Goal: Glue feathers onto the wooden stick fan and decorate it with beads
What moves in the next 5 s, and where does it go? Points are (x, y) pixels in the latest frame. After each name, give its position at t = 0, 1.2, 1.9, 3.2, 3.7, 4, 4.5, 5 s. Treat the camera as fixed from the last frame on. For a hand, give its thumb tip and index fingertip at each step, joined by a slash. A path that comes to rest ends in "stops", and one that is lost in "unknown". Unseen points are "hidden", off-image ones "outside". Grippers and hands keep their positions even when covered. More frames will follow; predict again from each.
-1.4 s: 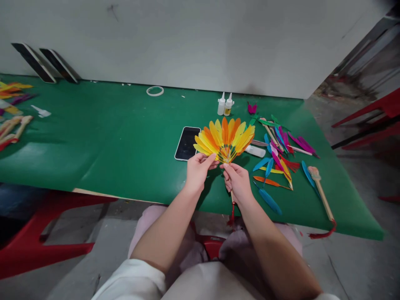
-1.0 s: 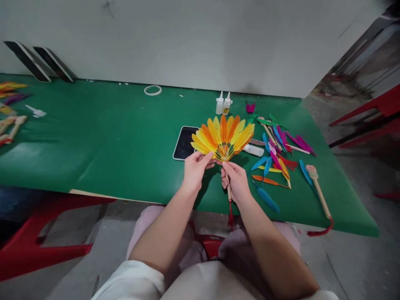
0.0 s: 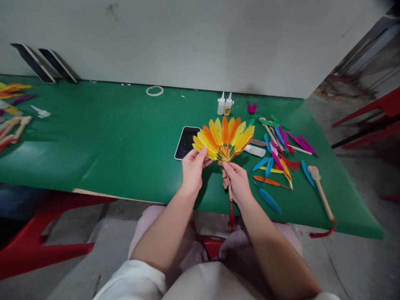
yellow and orange feather fan with wooden handle: (226, 148) (231, 146) (230, 146) (232, 147) stops
left hand: (207, 148)/(208, 148) (233, 164)/(231, 159) (231, 163)/(230, 159) (232, 164)/(229, 161) (234, 165)/(230, 164) stops
right hand: (225, 162)/(223, 171) (238, 157)/(239, 161) (237, 158)/(238, 163) (242, 155)/(242, 161) (249, 154)/(249, 158) (249, 154)/(250, 158) (243, 156)/(245, 159) (241, 157)/(242, 159)

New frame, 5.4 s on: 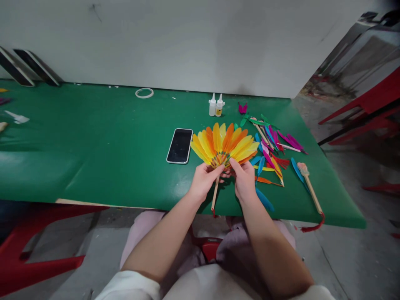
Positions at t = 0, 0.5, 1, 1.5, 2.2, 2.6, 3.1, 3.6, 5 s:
left hand: (226, 165)/(225, 165) (224, 166)/(223, 166) (223, 166)/(222, 166) (227, 166)/(224, 164) (224, 165)/(221, 162) (226, 167)/(222, 165) (227, 168)/(222, 165) (227, 168)/(223, 166) (224, 165)/(217, 161)
right hand: (230, 158)/(232, 160) (227, 159)/(229, 161) (227, 159)/(229, 161) (231, 157)/(231, 160) (231, 157)/(231, 161) (248, 153)/(248, 155) (250, 154)/(260, 147) (255, 154)/(265, 144) (225, 161)/(226, 160)

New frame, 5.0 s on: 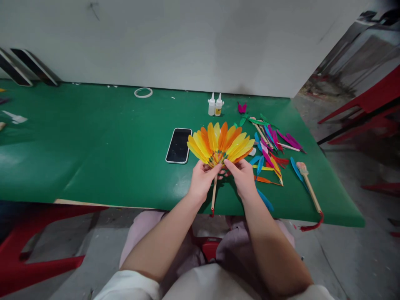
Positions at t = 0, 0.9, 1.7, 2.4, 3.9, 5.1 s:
yellow and orange feather fan with wooden handle: (219, 151) (218, 153) (217, 152) (216, 152) (214, 151) (208, 148)
left hand: (223, 164)/(216, 160) (224, 166)/(215, 158) (222, 166)/(214, 157) (222, 166)/(213, 157) (220, 164)/(212, 158) (214, 161)/(207, 153)
right hand: (224, 160)/(225, 160) (222, 161)/(224, 161) (221, 162)/(224, 161) (220, 162)/(223, 163) (223, 160)/(224, 161) (209, 176)/(208, 183)

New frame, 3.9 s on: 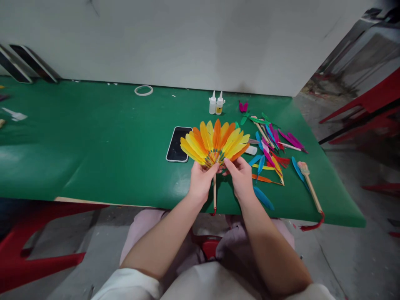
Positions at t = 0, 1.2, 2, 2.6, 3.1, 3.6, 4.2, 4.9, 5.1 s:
yellow and orange feather fan with wooden handle: (215, 150) (209, 146) (213, 141) (212, 143) (212, 144) (213, 144) (218, 142) (221, 146) (221, 147)
left hand: (221, 163)/(213, 157) (215, 160)/(208, 152) (214, 160)/(211, 151) (214, 158)/(212, 157) (215, 159)/(214, 159) (215, 159)/(215, 160) (201, 151)/(205, 155) (208, 155)/(209, 153) (204, 154)/(206, 153)
right hand: (224, 159)/(225, 160) (210, 175)/(209, 181) (210, 173)/(212, 173) (206, 177)/(208, 176) (206, 175)/(210, 178) (207, 174)/(212, 179) (212, 168)/(213, 172) (221, 163)/(221, 167) (220, 163)/(220, 168)

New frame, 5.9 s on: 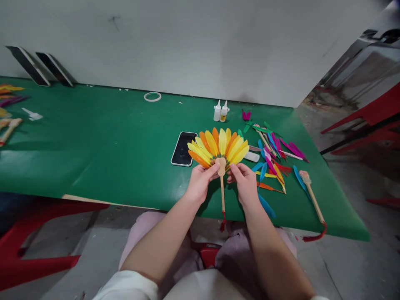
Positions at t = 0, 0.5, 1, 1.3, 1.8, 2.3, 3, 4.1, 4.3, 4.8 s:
yellow and orange feather fan with wooden handle: (220, 155) (221, 156) (222, 155) (222, 154) (222, 154) (220, 160) (223, 188) (226, 186) stops
left hand: (221, 164)/(221, 163) (229, 174)/(226, 167) (230, 175)/(225, 168) (229, 175)/(220, 164) (229, 174)/(219, 163) (228, 182)/(218, 171) (201, 242)/(204, 237) (187, 204)/(183, 181) (192, 171)/(187, 156) (201, 178)/(202, 156)
right hand: (231, 164)/(231, 172) (234, 164)/(234, 169) (235, 163)/(236, 170) (234, 164)/(236, 170) (234, 164)/(235, 171) (222, 204)/(224, 203) (226, 225)/(226, 235) (228, 232)/(224, 234) (233, 235)/(227, 234) (233, 237)/(227, 235)

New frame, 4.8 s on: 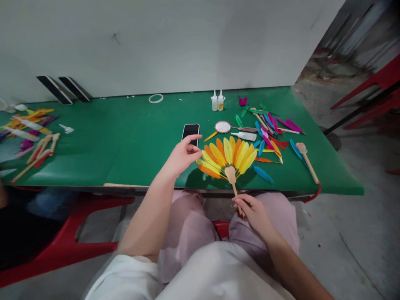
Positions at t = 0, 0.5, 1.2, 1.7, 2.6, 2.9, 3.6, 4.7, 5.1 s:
yellow and orange feather fan with wooden handle: (229, 164) (238, 157) (239, 157) (239, 157) (243, 155) (243, 154) (244, 138) (253, 89) (246, 92)
left hand: (203, 154)/(203, 138) (213, 140)/(213, 133) (200, 135)/(196, 126) (199, 134)/(187, 120) (193, 156)/(187, 146) (195, 157)/(188, 147) (201, 154)/(202, 159) (239, 190)/(236, 191) (237, 168)/(238, 181)
right hand: (236, 199)/(232, 201) (241, 192)/(237, 194) (242, 191)/(237, 193) (241, 190)/(236, 193) (240, 189)/(237, 191) (240, 188)/(237, 191) (242, 176)/(238, 180) (246, 130)/(242, 133) (238, 134)/(238, 137)

